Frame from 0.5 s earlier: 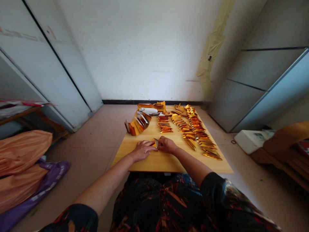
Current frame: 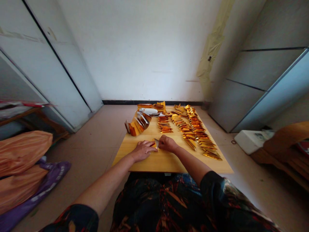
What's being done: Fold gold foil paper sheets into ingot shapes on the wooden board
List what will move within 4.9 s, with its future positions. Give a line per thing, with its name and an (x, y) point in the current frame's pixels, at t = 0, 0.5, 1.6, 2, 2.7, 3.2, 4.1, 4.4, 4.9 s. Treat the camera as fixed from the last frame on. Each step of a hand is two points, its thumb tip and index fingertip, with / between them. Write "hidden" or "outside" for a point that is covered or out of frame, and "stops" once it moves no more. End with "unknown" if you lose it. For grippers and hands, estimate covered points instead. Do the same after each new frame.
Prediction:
left hand: (148, 153)/(157, 151) (148, 152)/(157, 151) (155, 151)/(160, 147) (153, 151)/(160, 146) (149, 146)/(153, 149) (149, 146)/(154, 146) (151, 148)/(154, 148) stops
right hand: (160, 146)/(160, 146) (162, 146)/(161, 145) (163, 150)/(161, 151) (161, 154)/(157, 150) (159, 153)/(159, 153) (161, 149)/(161, 151) (160, 150)/(161, 151) (158, 150)/(160, 151) (162, 149)/(163, 150)

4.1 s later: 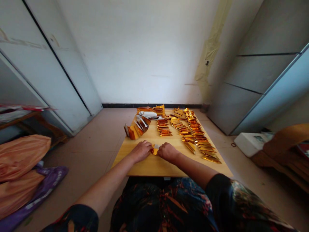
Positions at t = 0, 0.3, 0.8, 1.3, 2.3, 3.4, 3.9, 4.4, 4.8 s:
left hand: (150, 151)/(153, 151) (151, 150)/(153, 151) (152, 152)/(153, 152) (154, 153)/(153, 152) (152, 148)/(153, 150) (152, 146)/(154, 144) (151, 146)/(154, 145) (150, 149)/(154, 145) (151, 149)/(154, 150)
right hand: (160, 154)/(161, 154) (157, 153)/(159, 155) (161, 153)/(162, 154) (158, 154)/(160, 155) (165, 147)/(164, 148) (164, 146)/(164, 145) (164, 146)/(165, 145) (164, 147)/(164, 147) (164, 149)/(163, 149)

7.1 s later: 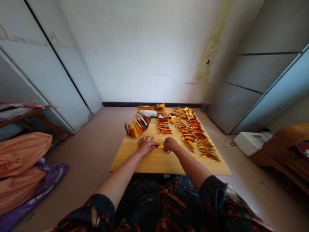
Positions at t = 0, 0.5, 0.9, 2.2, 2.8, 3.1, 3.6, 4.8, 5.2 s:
left hand: (154, 146)/(158, 145) (154, 146)/(159, 145) (154, 147)/(159, 145) (158, 144)/(159, 145) (158, 144)/(157, 147) (158, 144)/(157, 148) (159, 145)/(160, 147) (154, 152)/(159, 151) (154, 152)/(159, 150)

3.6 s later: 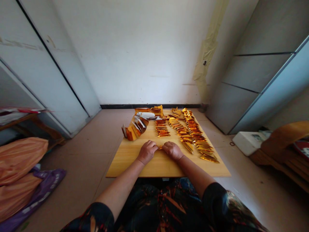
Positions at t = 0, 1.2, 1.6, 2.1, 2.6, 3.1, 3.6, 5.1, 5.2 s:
left hand: (158, 147)/(158, 149) (152, 155)/(157, 153) (152, 155)/(157, 153) (148, 153)/(154, 153) (148, 153)/(153, 153) (155, 152)/(153, 154) (157, 149)/(158, 149) (161, 146)/(162, 145) (161, 145)/(162, 144)

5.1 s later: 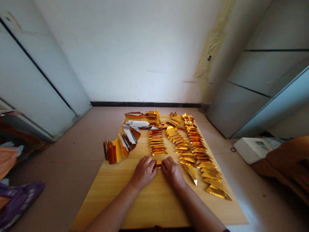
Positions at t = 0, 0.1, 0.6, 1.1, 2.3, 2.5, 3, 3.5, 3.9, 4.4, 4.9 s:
left hand: (155, 166)/(157, 164) (155, 164)/(156, 163) (155, 161)/(155, 163) (154, 161)/(156, 162) (154, 163)/(155, 161) (153, 165)/(155, 164) (155, 161)/(154, 164) stops
right hand: (163, 164)/(162, 167) (163, 163)/(163, 167) (162, 162)/(163, 164) (165, 162)/(164, 164) (168, 161)/(167, 161) (168, 161)/(168, 163) (163, 160)/(166, 162) (165, 159)/(166, 161) (166, 159)/(166, 161) (166, 159)/(166, 161) (168, 160)/(169, 159)

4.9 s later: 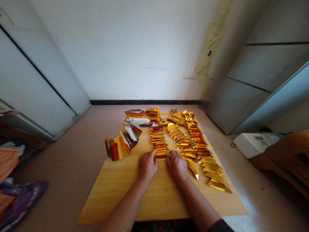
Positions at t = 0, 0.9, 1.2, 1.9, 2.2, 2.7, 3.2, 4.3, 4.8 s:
left hand: (154, 158)/(156, 155) (155, 154)/(154, 157) (155, 153)/(153, 154) (155, 153)/(153, 154) (154, 157)/(154, 155) (126, 155)/(125, 149) (122, 154)/(124, 154) (148, 167)/(146, 154) (142, 162)/(142, 150)
right hand: (169, 156)/(170, 155) (169, 154)/(170, 154) (169, 152)/(171, 153) (168, 151)/(170, 152) (168, 154)/(169, 155) (160, 164)/(161, 168) (160, 165)/(160, 168) (162, 170)/(157, 163) (154, 175)/(153, 158)

